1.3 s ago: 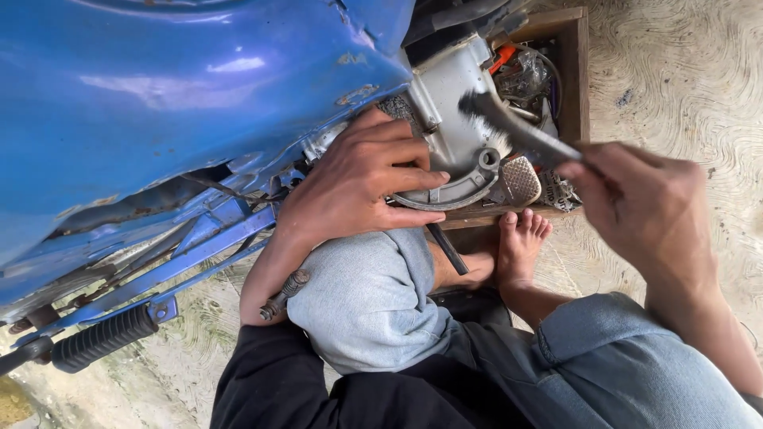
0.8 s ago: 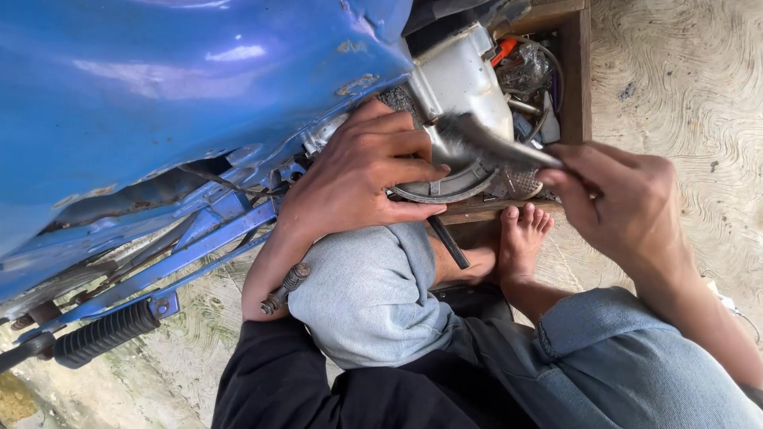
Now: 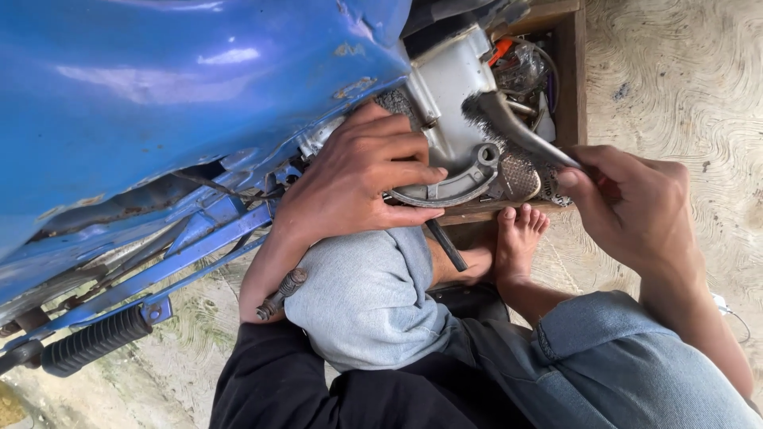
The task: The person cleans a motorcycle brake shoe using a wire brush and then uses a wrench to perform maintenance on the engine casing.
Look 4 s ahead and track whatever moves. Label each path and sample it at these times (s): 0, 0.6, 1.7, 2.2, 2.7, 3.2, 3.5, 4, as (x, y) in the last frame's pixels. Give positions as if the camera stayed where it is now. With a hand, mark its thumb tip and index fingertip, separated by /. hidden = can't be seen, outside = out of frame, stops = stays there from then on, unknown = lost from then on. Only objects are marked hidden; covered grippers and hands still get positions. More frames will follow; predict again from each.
wire brush: (534, 142) (531, 169) (519, 167) (530, 155) (529, 162) (486, 131) (455, 126) (437, 131)
curved metal brake shoe: (454, 193) (447, 196) (435, 183) (440, 183) (441, 185) (415, 157) (388, 136) (376, 140)
left hand: (435, 211)/(440, 183) (433, 208)/(435, 181) (425, 199)/(430, 175) (425, 200)/(431, 175) (425, 202)/(429, 179) (406, 173)/(396, 150) (383, 151)/(375, 123) (371, 160)/(359, 129)
right hand: (563, 168)/(574, 156) (588, 181)/(574, 166) (582, 197)/(569, 177) (586, 194)/(572, 167) (576, 198)/(566, 174) (546, 162)/(532, 140) (509, 143)/(503, 122) (499, 138)/(476, 122)

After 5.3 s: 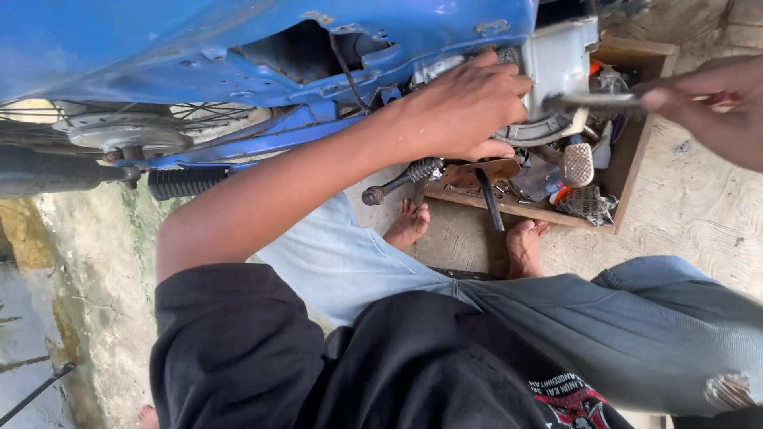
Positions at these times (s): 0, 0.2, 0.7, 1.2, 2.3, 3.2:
wire brush: (610, 101) (634, 79) (623, 92) (610, 103) (629, 94) (609, 114)
curved metal brake shoe: (539, 131) (545, 129) (542, 124) (530, 117) (545, 121) (538, 126)
left hand: (504, 155)/(505, 122) (505, 152)/(504, 123) (503, 147)/(488, 126) (500, 142)/(491, 112) (535, 134)/(515, 111) (533, 139)/(514, 117)
right hand: (662, 89)/(652, 91) (675, 73)/(667, 77) (648, 84)/(654, 108) (646, 85)/(659, 112) (667, 81)/(671, 88) (644, 101)/(651, 102)

